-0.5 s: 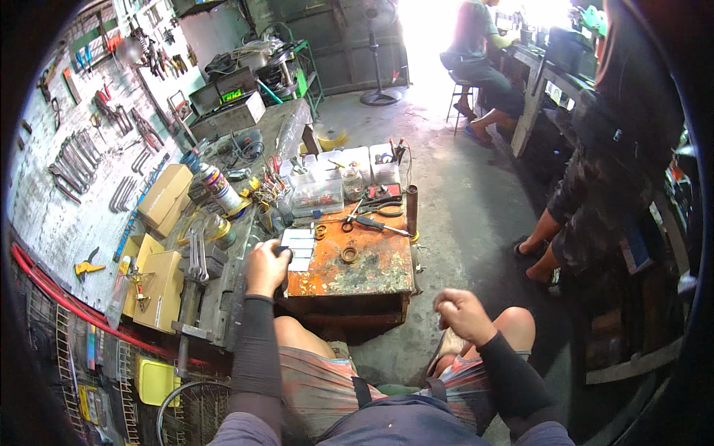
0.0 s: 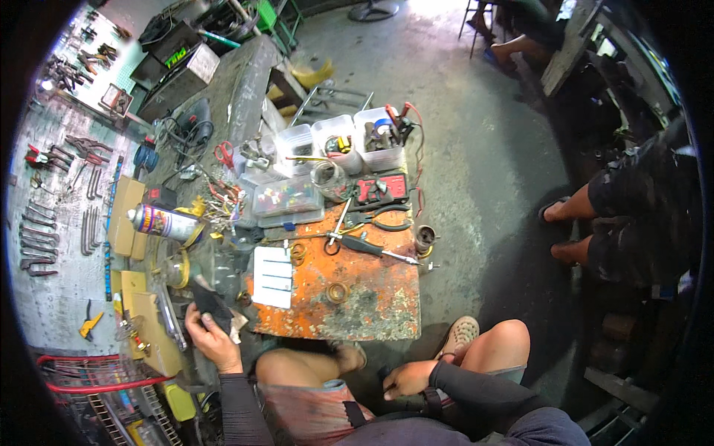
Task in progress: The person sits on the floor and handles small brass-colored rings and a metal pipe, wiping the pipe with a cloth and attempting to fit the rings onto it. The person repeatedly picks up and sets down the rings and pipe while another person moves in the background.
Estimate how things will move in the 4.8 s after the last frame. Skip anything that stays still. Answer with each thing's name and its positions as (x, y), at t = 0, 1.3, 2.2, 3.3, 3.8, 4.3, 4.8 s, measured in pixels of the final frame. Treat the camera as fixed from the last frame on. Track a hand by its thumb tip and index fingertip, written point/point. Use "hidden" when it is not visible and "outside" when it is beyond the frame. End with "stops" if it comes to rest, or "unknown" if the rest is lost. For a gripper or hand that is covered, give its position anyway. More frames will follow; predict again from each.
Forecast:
dark wiping cloth: (215, 309) (654, 365) hidden hidden hidden hidden hidden
right hand: (384, 397)/(384, 392) (649, 380)/(640, 370) (610, 282)/(606, 284) (461, 27)/(467, 34) outside outside outside

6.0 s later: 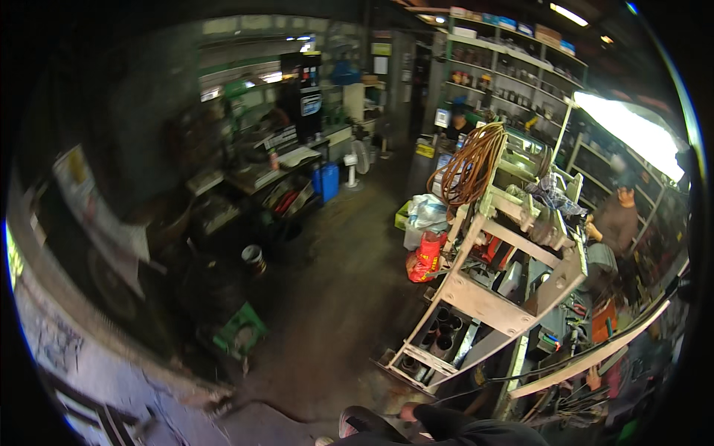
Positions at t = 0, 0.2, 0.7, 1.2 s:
left hand: outside (219, 409)/(218, 408) (255, 260)/(254, 260) (287, 195)/(287, 197)
right hand: (395, 420)/(399, 418) (413, 397)/(416, 397) (342, 269)/(342, 271) (378, 263)/(384, 268)

